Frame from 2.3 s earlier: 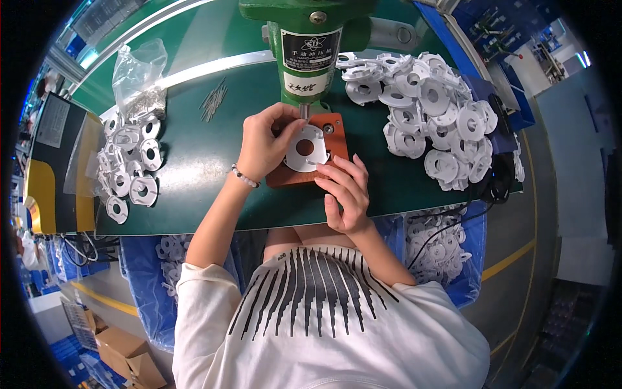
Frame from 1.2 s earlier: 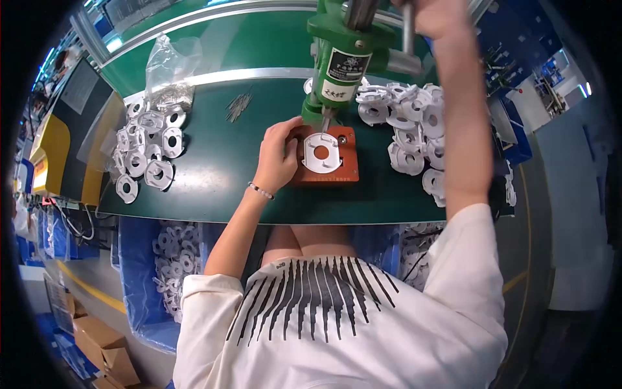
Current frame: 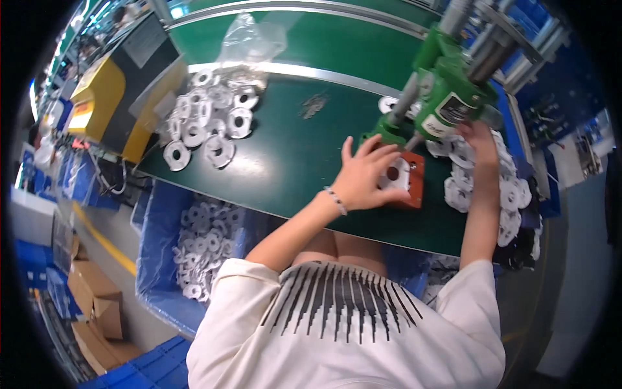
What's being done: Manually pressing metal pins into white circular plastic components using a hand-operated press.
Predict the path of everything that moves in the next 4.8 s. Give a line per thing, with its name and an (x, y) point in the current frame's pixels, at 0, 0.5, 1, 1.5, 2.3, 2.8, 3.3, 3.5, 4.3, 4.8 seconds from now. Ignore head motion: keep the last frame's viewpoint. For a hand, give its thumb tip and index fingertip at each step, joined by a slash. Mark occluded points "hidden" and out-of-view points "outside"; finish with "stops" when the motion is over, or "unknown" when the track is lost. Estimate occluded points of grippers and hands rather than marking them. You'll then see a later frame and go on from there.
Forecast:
white plastic ring component: (394, 174) (282, 155) (186, 158) (199, 155) stops
white plastic ring component: (461, 196) (461, 196) (461, 196) (461, 196) (452, 201) (393, 173) (387, 171) (387, 171) (392, 175) (392, 175)
left hand: (399, 194)/(397, 153) (293, 167)/(271, 146) (197, 155)/(171, 152) (208, 157)/(178, 150) (270, 165)/(254, 141) (381, 199)/(397, 190) (389, 196)/(392, 190) (387, 206)/(397, 187) (308, 101)/(302, 99) (320, 96)/(316, 91)
right hand: (464, 103)/(455, 109) (436, 201)/(439, 199) (444, 206)/(452, 204) (454, 213)/(458, 208) (456, 225)/(458, 210) (414, 184)/(404, 167) (399, 195)/(395, 173) (382, 213)/(396, 172) (415, 232)/(418, 214) (419, 228)/(420, 212)

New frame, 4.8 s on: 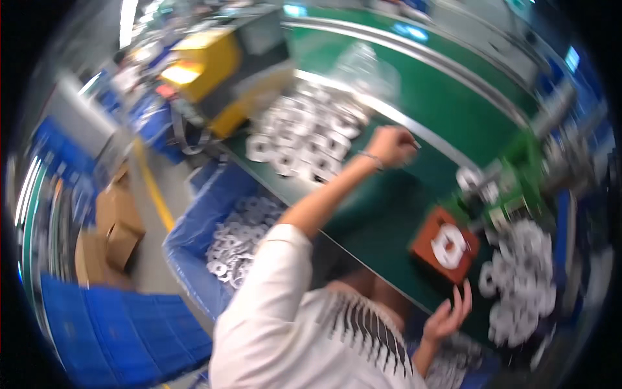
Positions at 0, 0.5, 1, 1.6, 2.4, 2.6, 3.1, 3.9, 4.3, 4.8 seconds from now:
thin metal pin: (416, 145) (448, 220) (456, 223) (457, 224) (459, 224) (457, 226) (457, 227) (458, 229) (459, 230) hidden
left hand: (411, 150)/(409, 143) (445, 219)/(449, 214) (453, 221)/(453, 216) (450, 206)/(453, 199) (456, 225)/(457, 217) (454, 226)/(456, 217) (454, 227)/(457, 219) (453, 230)/(458, 223) (454, 231)/(459, 225) (453, 238)/(461, 219)
right hand: (451, 301)/(457, 287) (414, 275)/(438, 252) (416, 275)/(438, 252) (431, 276)/(447, 252) (420, 276)/(437, 253) (421, 275)/(437, 253) (421, 275)/(437, 254) (423, 274)/(438, 253) (423, 273)/(437, 253) (538, 216)/(528, 203)

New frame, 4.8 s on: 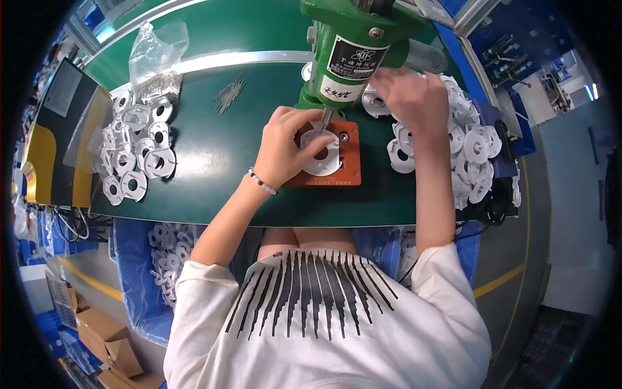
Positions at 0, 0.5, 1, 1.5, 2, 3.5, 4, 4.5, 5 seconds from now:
white plastic ring component: (320, 153) (332, 150) (330, 147) (335, 141) (332, 144) (117, 139) (107, 144) stops
metal press lever with red knob: (433, 58) (511, 3) (417, 158) outside hidden hidden hidden hidden hidden
left hand: (325, 140)/(319, 115) (333, 153)/(315, 119) (345, 154)/(323, 110) (348, 151)/(335, 121) (339, 145)/(333, 119) (129, 120)/(101, 125) (182, 117)/(154, 105) unknown

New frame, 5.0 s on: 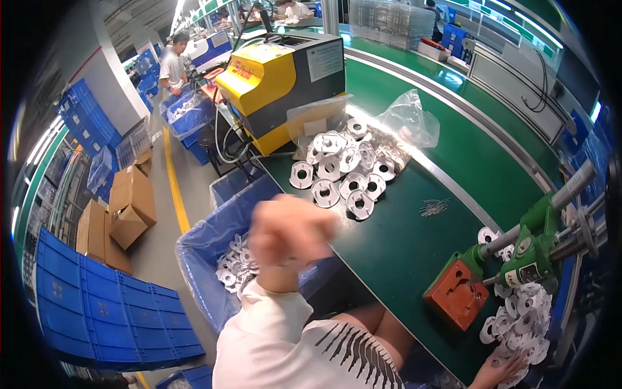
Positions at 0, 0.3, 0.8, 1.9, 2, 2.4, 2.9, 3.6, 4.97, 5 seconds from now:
white plastic ring component: (505, 362) (499, 366) (494, 369) (488, 369) (487, 365) (459, 292) (461, 293) (464, 294) (460, 285) (462, 285)
left hand: (259, 247)/(315, 263) (431, 272)/(434, 276) (425, 281)/(430, 280) (399, 248)/(416, 255) (415, 282)/(427, 279) (445, 303)/(459, 292) (445, 307)/(457, 267) (449, 304)/(455, 301) (440, 303)/(446, 299) (441, 302)/(449, 298)
right hand: (499, 345)/(521, 346) (495, 357)/(504, 357) (494, 357)/(500, 360) (481, 372)/(489, 372) (479, 369)/(488, 369) (458, 299)/(459, 294) (463, 303)/(467, 302) (461, 305)/(476, 298) (450, 296)/(458, 289) (447, 294)/(455, 286)

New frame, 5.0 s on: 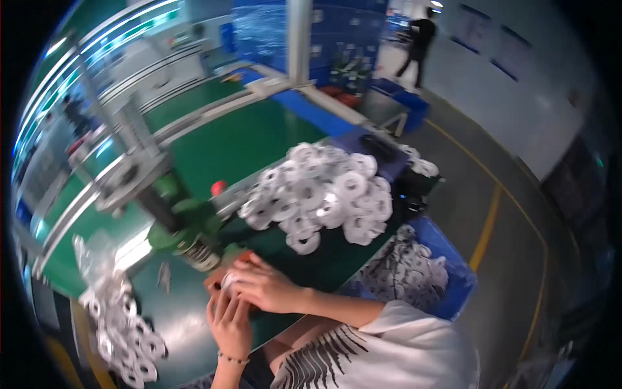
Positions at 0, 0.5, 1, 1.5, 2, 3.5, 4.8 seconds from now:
thin metal pin: hidden hidden hidden hidden hidden (165, 280) (234, 265)
left hand: (246, 306)/(243, 297) (256, 313)/(244, 294) (255, 314)/(247, 294) (170, 285)/(164, 284) (166, 282)/(162, 285) (165, 284)/(162, 287) (250, 300)/(246, 299)
right hand: (240, 296)/(235, 285) (252, 297)/(243, 284) (258, 298)/(239, 278) (277, 312)/(267, 290) (283, 310)/(274, 288) (275, 313)/(266, 301) (235, 264)/(238, 261)

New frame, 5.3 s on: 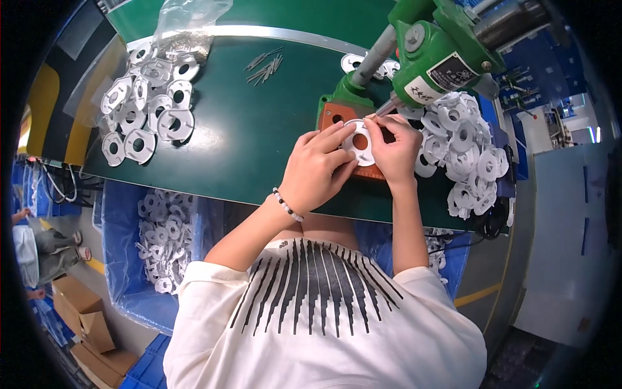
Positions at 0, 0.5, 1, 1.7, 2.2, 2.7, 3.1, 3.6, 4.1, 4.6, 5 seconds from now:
white plastic ring component: (361, 142) (351, 142) (371, 143) (370, 139) (372, 143) (361, 143) (362, 144) (366, 145) (374, 140) (378, 142) (272, 76)
metal press lever with red knob: (488, 86) (488, 86) (470, 61) (461, 50) (470, 28) (564, 106) (459, 163) (477, 186) (524, 49) hidden hidden
thin metal pin: (365, 120) (352, 119) hidden hidden hidden hidden hidden hidden hidden hidden hidden
left hand: (350, 164)/(349, 158) (337, 160)/(337, 155) (360, 160)/(353, 158) (367, 160)/(363, 158) (366, 163)/(364, 156) (350, 166)/(348, 160) (351, 168)/(350, 161) (358, 166)/(361, 143) (374, 161)/(373, 119) (376, 165)/(374, 116) (281, 97)/(261, 58)
right hand: (367, 120)/(371, 119) (352, 123)/(356, 123) (378, 126)/(385, 112) (488, 84)/(483, 81) (507, 52)/(500, 52) unknown

